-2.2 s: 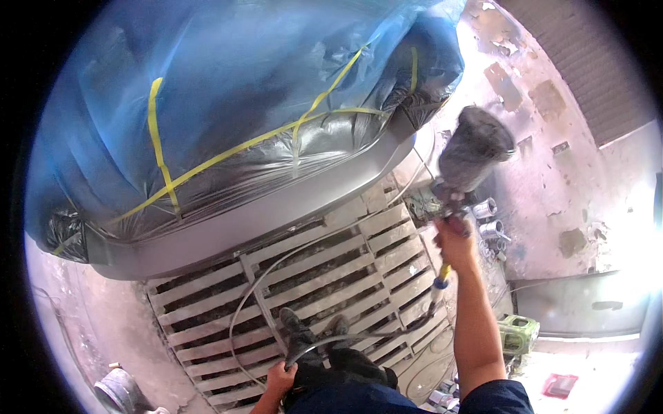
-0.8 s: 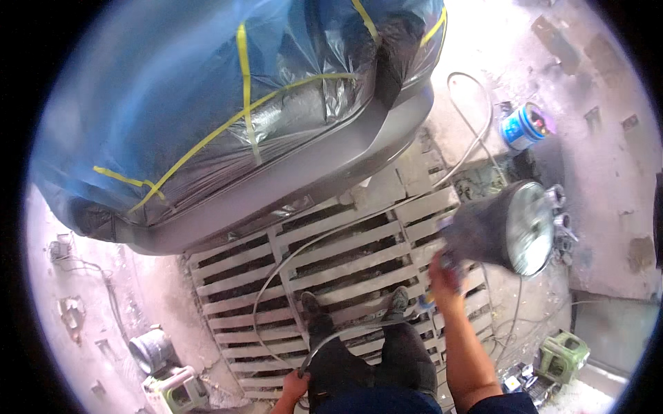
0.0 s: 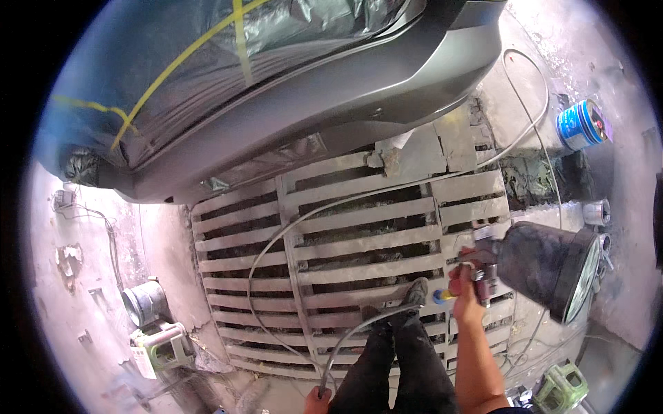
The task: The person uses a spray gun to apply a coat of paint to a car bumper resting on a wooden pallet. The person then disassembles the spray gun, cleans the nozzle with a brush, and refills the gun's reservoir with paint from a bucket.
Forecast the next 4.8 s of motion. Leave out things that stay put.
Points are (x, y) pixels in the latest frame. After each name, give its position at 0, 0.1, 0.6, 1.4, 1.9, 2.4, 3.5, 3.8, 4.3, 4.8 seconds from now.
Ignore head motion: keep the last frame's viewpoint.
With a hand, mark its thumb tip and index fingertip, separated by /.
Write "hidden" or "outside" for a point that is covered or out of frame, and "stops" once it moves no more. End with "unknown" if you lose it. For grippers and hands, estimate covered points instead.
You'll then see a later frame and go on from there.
paint spray gun with cup: (518, 263) (469, 283) (529, 264) (555, 212) (497, 243) (553, 210) (620, 161) (571, 189) (541, 205) (434, 248)
gray air hose: (352, 332) (343, 334) (354, 329) (385, 309) (393, 323) (409, 319) (437, 281) (436, 293) (453, 304) (431, 337)
left hand: (329, 391)/(324, 393) (323, 396)/(318, 397) (317, 399)/(318, 399) (355, 394)/(348, 393) (375, 392)/(366, 394) (387, 389)/(379, 387) (397, 368)/(392, 365) (398, 360)/(389, 356) (452, 366)/(435, 366) (443, 371)/(428, 376)
right hand: (464, 270)/(466, 257) (415, 290)/(418, 274) (483, 269)/(477, 264) (522, 217)/(514, 216) (475, 262)/(468, 257) (522, 224)/(517, 219) (593, 167)/(586, 163) (545, 201)/(541, 201) (518, 221)/(517, 214) (432, 249)/(436, 233)

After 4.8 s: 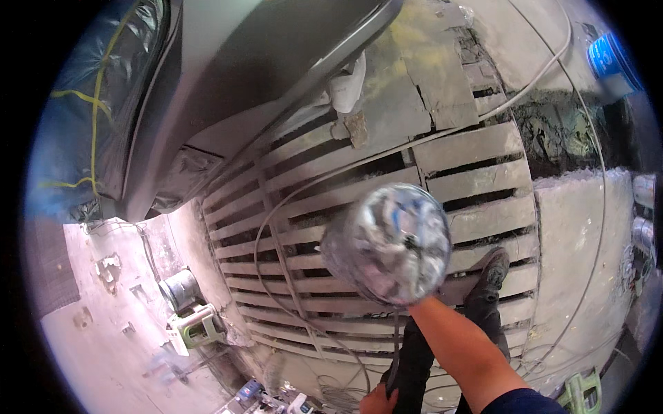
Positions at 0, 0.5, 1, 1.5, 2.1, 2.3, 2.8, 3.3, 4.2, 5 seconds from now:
paint spray gun with cup: (378, 248) (557, 196) (542, 94) (528, 95) (527, 31) (487, 54) (504, 19) (522, 36) outside outside
gray air hose: (396, 347) (401, 296) (465, 290) (537, 255) (485, 188) (480, 215) (490, 197) (576, 191) (558, 95) (537, 105)
left hand: (398, 391)/(383, 390) (388, 378)/(374, 377) (439, 366)/(425, 367) (540, 326)/(522, 327) (489, 263)/(477, 267) (462, 281)/(450, 284) (503, 287)/(494, 295) (589, 280)/(580, 282) (606, 130)/(605, 144) (581, 140)/(580, 151)
right hand: (374, 249)/(384, 227) (502, 204)/(502, 190) (524, 136)/(523, 148) (535, 145)/(532, 142) (516, 47)/(508, 48) (485, 90)/(479, 97) (498, 39)/(491, 51) (552, 82)/(540, 71) (476, 4)/(482, 11) (472, 3)/(475, 9)

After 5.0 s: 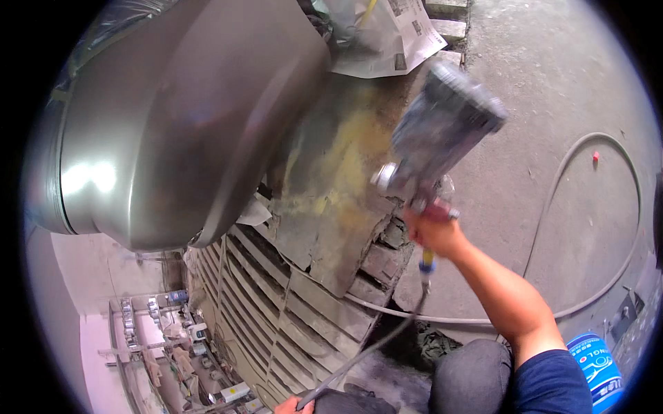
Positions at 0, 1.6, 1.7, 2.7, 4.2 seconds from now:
paint spray gun with cup: (430, 150) (393, 297) (392, 297) outside (545, 360)
gray air hose: (371, 349) (349, 364) (348, 363) (333, 386) outside
left hand: (310, 402)/(302, 401) (323, 391)/(315, 394) (323, 391)/(315, 393) outside outside
right hand: (403, 216)/(408, 223) (398, 291)/(393, 276) (400, 291)/(395, 275) (311, 389)/(318, 375) outside

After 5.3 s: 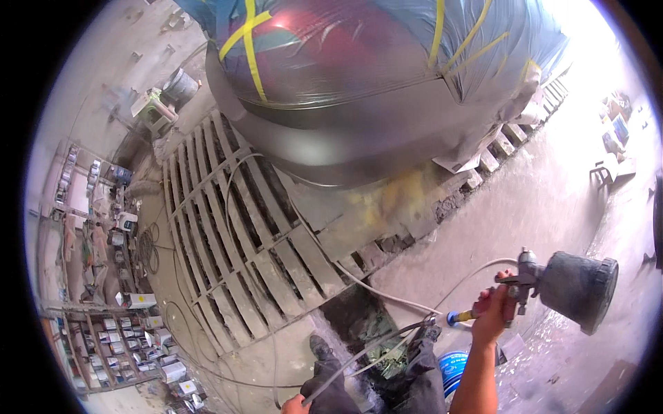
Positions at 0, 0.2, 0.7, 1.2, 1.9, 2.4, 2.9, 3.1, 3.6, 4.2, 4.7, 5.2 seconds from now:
paint spray gun with cup: (547, 284) (476, 312) (558, 288) (513, 245) (542, 224) (560, 221) (544, 196) (545, 191) (507, 174) (591, 182) (532, 282) (522, 252)
gray air hose: (368, 349) (351, 357) (361, 349) (375, 350) (391, 330) (427, 322) (449, 324) (450, 323) (456, 314) (465, 295) (444, 358) (438, 342)
left hand: (312, 403)/(304, 403) (308, 404)/(300, 405) (298, 405)/(293, 405) (325, 390)/(317, 390) (337, 364)/(328, 364) (396, 369)/(383, 371) (442, 367)/(425, 375) (444, 372)/(427, 379) (453, 356)/(439, 365) (451, 353)/(437, 358) (442, 366)/(431, 367) (403, 383)/(395, 382)
right hand: (502, 284)/(503, 275) (414, 303)/(417, 294) (511, 287)/(509, 281) (484, 289)/(474, 280) (516, 246)/(515, 236) (542, 225)/(536, 222) (532, 210)/(529, 209) (532, 206)/(526, 202) (499, 192)/(498, 198) (575, 191)/(571, 185) (528, 268)/(528, 263) (496, 274)/(496, 264)

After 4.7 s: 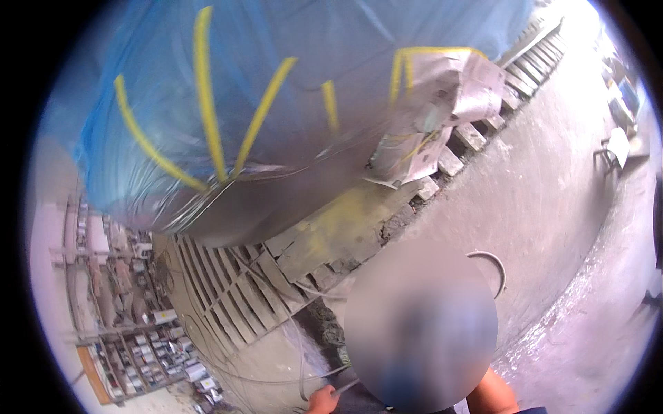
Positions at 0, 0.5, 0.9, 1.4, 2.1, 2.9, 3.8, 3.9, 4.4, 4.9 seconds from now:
paint spray gun with cup: (435, 342) (402, 319) (302, 397) (402, 359) (249, 359) (386, 308) (398, 363) (381, 338) (402, 304) (289, 372)
gray air hose: (347, 386) (387, 350) (360, 375) (358, 351) (299, 376) (328, 351) (331, 360) (326, 367) (316, 364) (306, 383)
left hand: (341, 393)/(334, 391) (317, 398)/(313, 395) (303, 410)/(299, 406) (270, 403)/(267, 400) (260, 387)/(256, 383) (264, 394)/(260, 390) (270, 402)/(266, 399) (271, 403)/(267, 400) (269, 406)/(264, 402) (264, 405)/(262, 402)
right hand: (434, 324)/(435, 319) (372, 335)/(374, 326) (298, 390)/(294, 378) (361, 360)/(373, 346) (251, 349)/(252, 341) (357, 310)/(356, 309) (365, 352)/(370, 344) (348, 342)/(352, 335) (365, 311)/(362, 311) (296, 361)/(290, 354)

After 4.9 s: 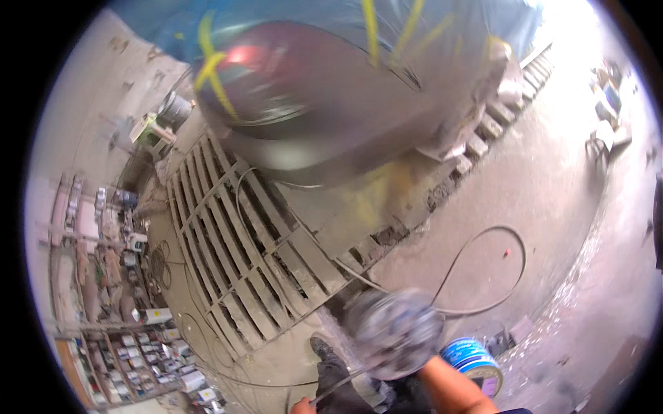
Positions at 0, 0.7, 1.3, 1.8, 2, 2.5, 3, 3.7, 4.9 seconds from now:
paint spray gun with cup: (388, 331) (234, 387) (156, 339) (85, 259) (85, 273) (91, 305) (101, 297) (90, 279) (95, 273)
gray air hose: (337, 385) (330, 377) (320, 394) (300, 346) (228, 351) (204, 389) (204, 389) (160, 268) (115, 347)
left hand: (316, 404)/(311, 402) outside outside (216, 408)/(220, 410) (172, 382)/(175, 382) (117, 339)/(107, 335) (117, 314)/(112, 316) (112, 296)/(105, 301) (109, 279)/(107, 289)
right hand: (399, 312)/(388, 308) (220, 386)/(219, 369) (152, 354)/(151, 343) (98, 296)/(100, 284) (98, 305)/(99, 295) (106, 334)/(105, 327) (104, 318)/(102, 309) (74, 272)/(76, 259) (85, 267)/(84, 265)

